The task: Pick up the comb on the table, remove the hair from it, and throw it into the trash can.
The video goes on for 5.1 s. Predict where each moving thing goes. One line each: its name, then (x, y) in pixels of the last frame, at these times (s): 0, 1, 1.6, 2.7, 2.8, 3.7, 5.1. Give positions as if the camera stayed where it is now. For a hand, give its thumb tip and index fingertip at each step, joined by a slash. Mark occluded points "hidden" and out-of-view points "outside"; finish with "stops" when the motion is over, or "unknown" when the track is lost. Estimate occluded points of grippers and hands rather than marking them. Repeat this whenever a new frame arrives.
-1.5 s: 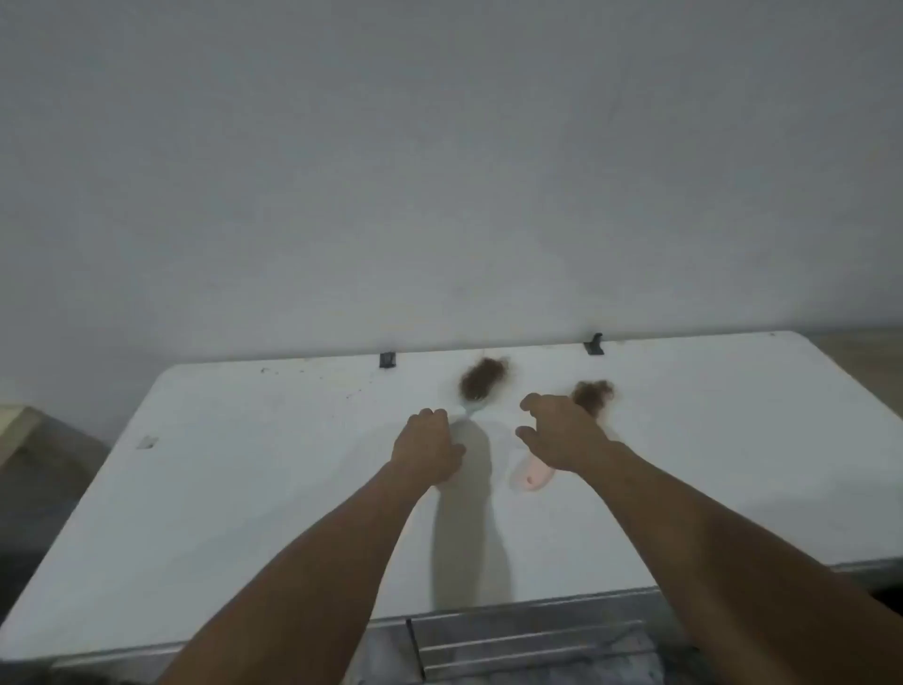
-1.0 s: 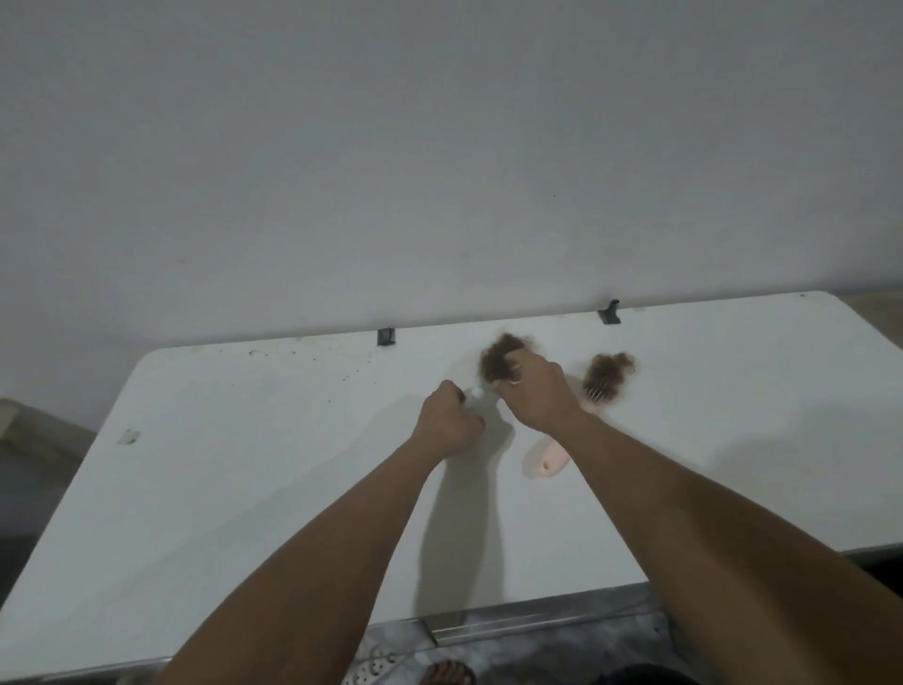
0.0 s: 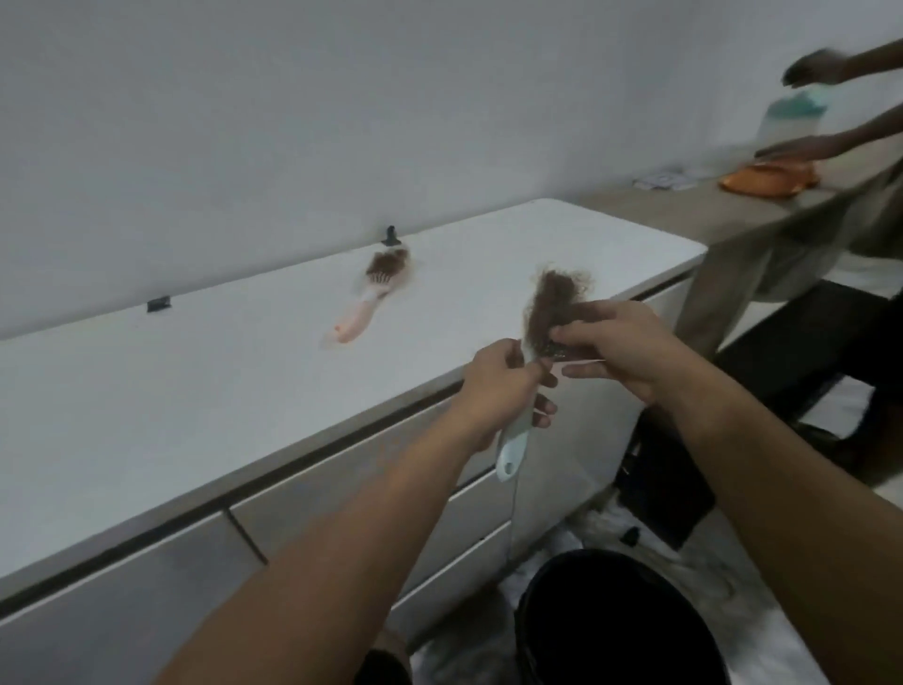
mint green hairbrush: (533, 370) (584, 657) (598, 669) (592, 658) (588, 648) (581, 633) (590, 656)
clump of brown hair: (555, 311) (615, 645) (618, 665) (622, 659) (616, 655) (622, 646) (619, 671)
left hand: (547, 359)/(542, 366) (608, 650)/(587, 671) (618, 679)/outside (599, 664)/outside (597, 661)/(580, 678) (605, 642)/(570, 644) (598, 670)/(585, 673)
right hand: (551, 338)/(548, 323) (643, 643)/(654, 609) (632, 679)/(631, 639) (645, 652)/(638, 633) (628, 663)/(620, 631) (646, 646)/(643, 642) (628, 663)/(619, 651)

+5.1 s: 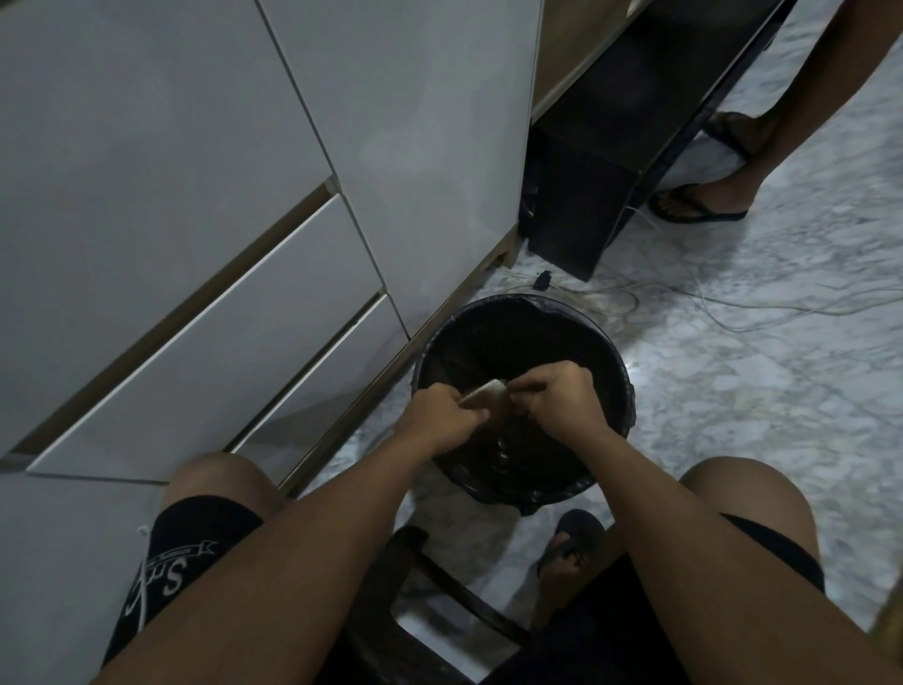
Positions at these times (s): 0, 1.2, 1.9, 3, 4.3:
mint green hairbrush: (474, 400) (455, 386) (468, 388) (474, 390) (477, 379)
left hand: (485, 410)/(472, 417) (472, 394)/(453, 409) (477, 391)/(460, 411) (483, 395)/(467, 414) (474, 391)/(464, 408)
right hand: (516, 393)/(506, 385) (535, 385)/(524, 378) (536, 371)/(533, 379) (497, 407)/(483, 371) (522, 398)/(515, 365)

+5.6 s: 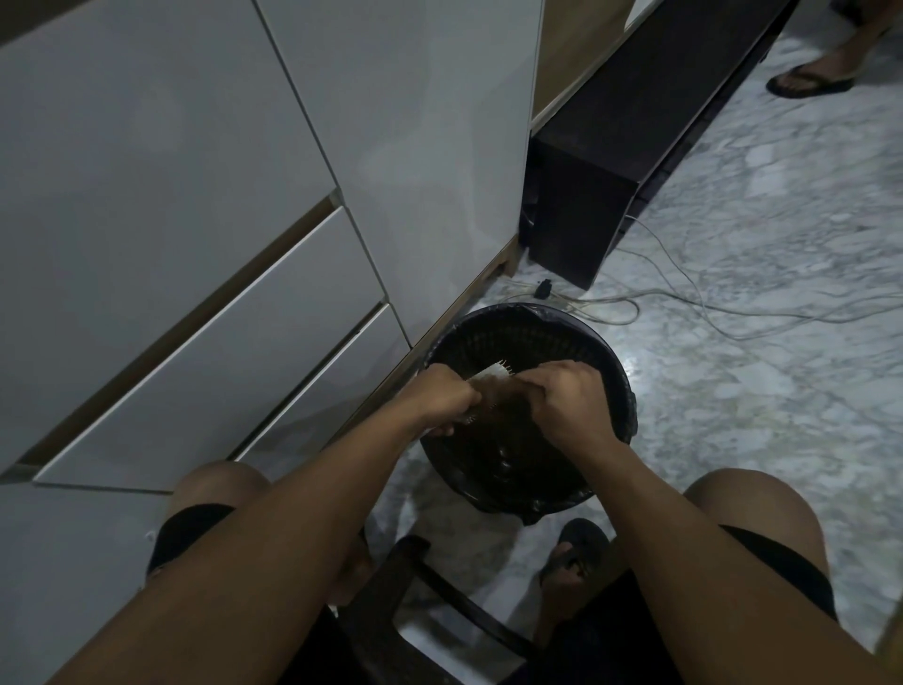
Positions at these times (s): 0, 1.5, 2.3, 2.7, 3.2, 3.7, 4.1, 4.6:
mint green hairbrush: (480, 380) (466, 376) (484, 374) (483, 375) (483, 373) (460, 363) (483, 371) (485, 375)
clump of brown hair: (504, 394) (511, 392) (517, 393) (524, 391) (509, 395) (502, 390) (506, 394) (518, 394)
left hand: (473, 395)/(473, 410) (467, 389)/(458, 394) (486, 379)/(482, 396) (483, 381)/(479, 392) (493, 381)/(478, 400) (462, 374)/(446, 396) (489, 375)/(476, 402) (491, 381)/(484, 402)
right hand: (529, 380)/(512, 386) (545, 381)/(533, 382) (532, 380)/(533, 389) (561, 385)/(549, 387) (522, 381)/(507, 388) (535, 386)/(529, 367) (526, 380)/(520, 394) (539, 387)/(533, 380)

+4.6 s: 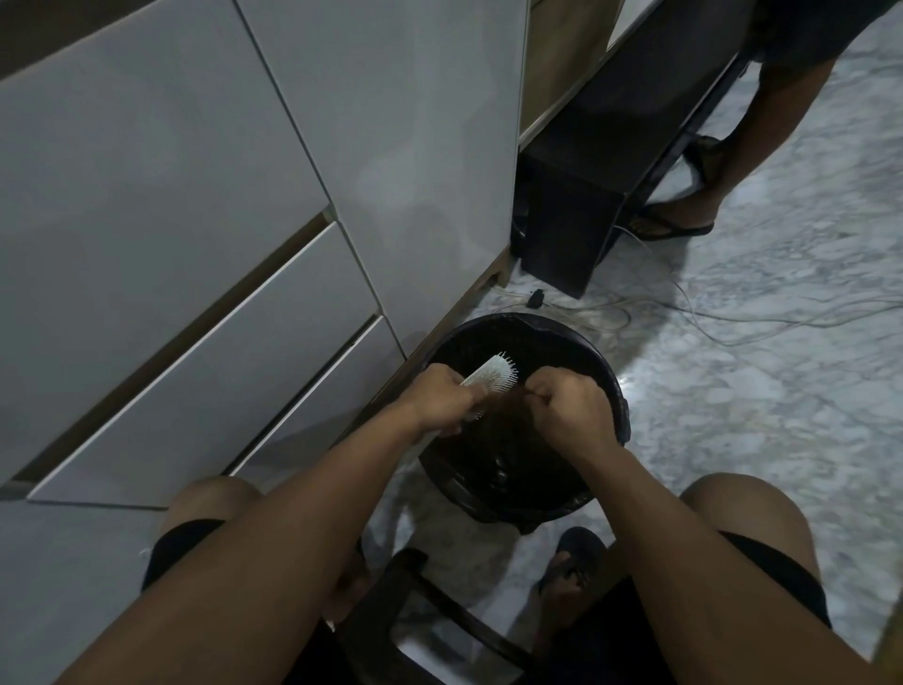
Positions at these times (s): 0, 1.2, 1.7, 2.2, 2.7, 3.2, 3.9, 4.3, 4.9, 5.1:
mint green hairbrush: (478, 384) (473, 389) (465, 388) (465, 413) (461, 415) (464, 415) (466, 413) (460, 410) (478, 405) (472, 403)
clump of brown hair: (511, 403) (504, 404) (518, 390) (517, 400) (498, 392) (516, 387) (512, 392) (525, 393) (531, 389) (541, 388)
left hand: (485, 390)/(478, 410) (482, 390)/(477, 409) (476, 378)/(471, 401) (472, 397)/(477, 408) (465, 389)/(477, 409) (467, 394)/(478, 412) (467, 394)/(476, 406) (457, 392)/(464, 404) (479, 395)/(480, 389) (473, 395)/(474, 394)
right hand: (532, 395)/(526, 389) (507, 397)/(494, 393) (546, 385)/(537, 385) (534, 387)/(521, 379) (493, 413)/(489, 368) (531, 375)/(527, 370) (509, 386)/(510, 375) (534, 381)/(531, 371) (531, 379)/(534, 382) (562, 371)/(563, 378)

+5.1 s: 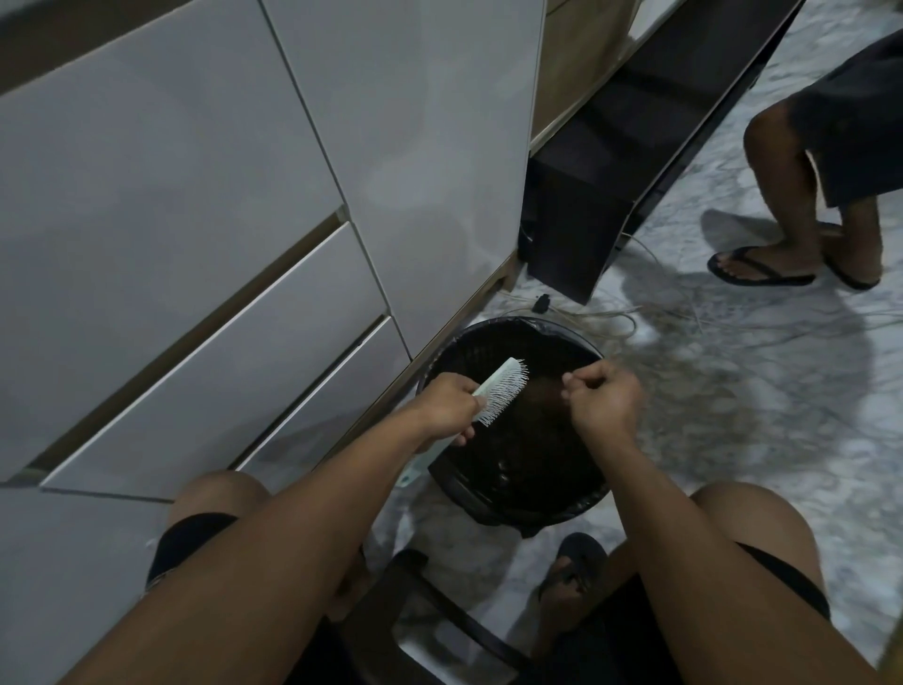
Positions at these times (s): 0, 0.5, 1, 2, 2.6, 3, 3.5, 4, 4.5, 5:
mint green hairbrush: (478, 405) (481, 406) (462, 384) (491, 392) (453, 379) (469, 388) (481, 406) (463, 406) (383, 315) outside
clump of brown hair: (547, 393) (523, 413) (522, 404) hidden hidden hidden hidden hidden hidden hidden
left hand: (480, 397)/(481, 396) (482, 408)/(491, 401) (455, 394)/(462, 386) (488, 397)/(495, 385) (449, 391)/(450, 382) (461, 400)/(466, 384) (486, 407)/(490, 399) (465, 411)/(469, 402) (394, 341)/(396, 329) outside
right hand: (569, 376)/(570, 383) (518, 398)/(521, 369) (540, 385)/(532, 403) (524, 391)/(533, 370) (547, 385)/(533, 394) (539, 403)/(538, 386) (514, 374)/(533, 348) (550, 372)/(548, 361) (471, 239)/(473, 235) outside

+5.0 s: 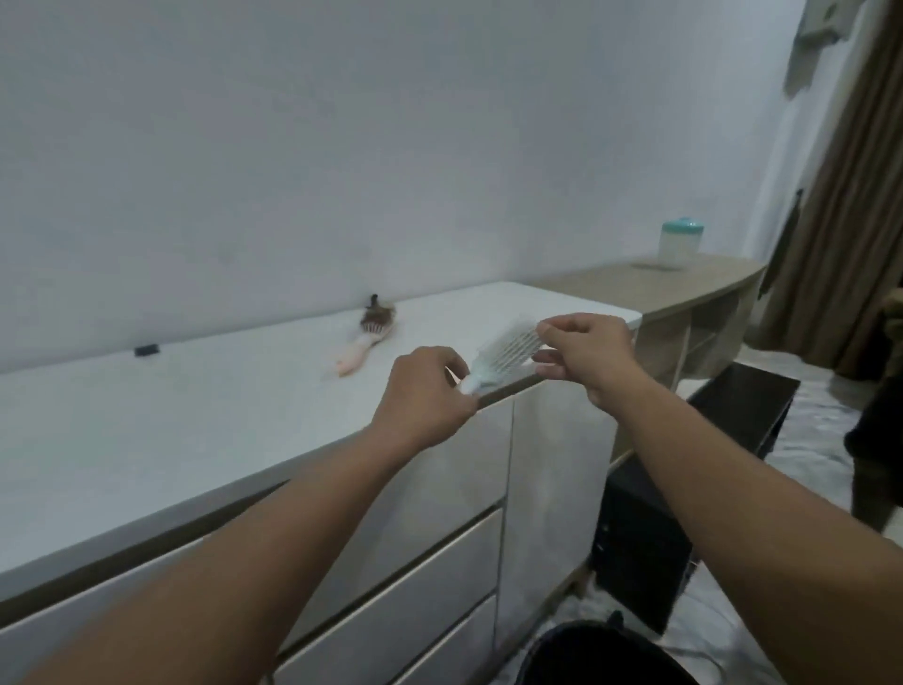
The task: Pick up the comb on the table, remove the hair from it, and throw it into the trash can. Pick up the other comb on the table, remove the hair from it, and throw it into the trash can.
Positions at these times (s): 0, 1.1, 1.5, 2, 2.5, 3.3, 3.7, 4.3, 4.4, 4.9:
mint green hairbrush: (481, 376) (255, 346) (254, 350) (244, 365) (244, 365) (244, 365) (244, 365) (244, 365) (244, 365) hidden
pink hairbrush: (365, 340) (365, 340) (365, 340) (366, 339) (357, 337) (421, 381) (498, 460) (554, 598) (555, 617) outside
left hand: (473, 396)/(471, 383) (240, 359)/(240, 357) (250, 360)/(240, 356) (323, 330)/(313, 330) (358, 355)/(348, 344) (419, 410)/(425, 389) (536, 417)/(531, 447) (574, 558)/(562, 590) (577, 577)/(566, 611) (602, 659)/outside
right hand: (537, 330)/(540, 332) (318, 326)/(290, 313) (324, 337)/(293, 318) (382, 305)/(366, 302) (386, 320)/(361, 318) (463, 325)/(465, 309) (558, 408)/(554, 386) (605, 535)/(594, 541) (602, 560)/(599, 564) (642, 664)/(642, 654)

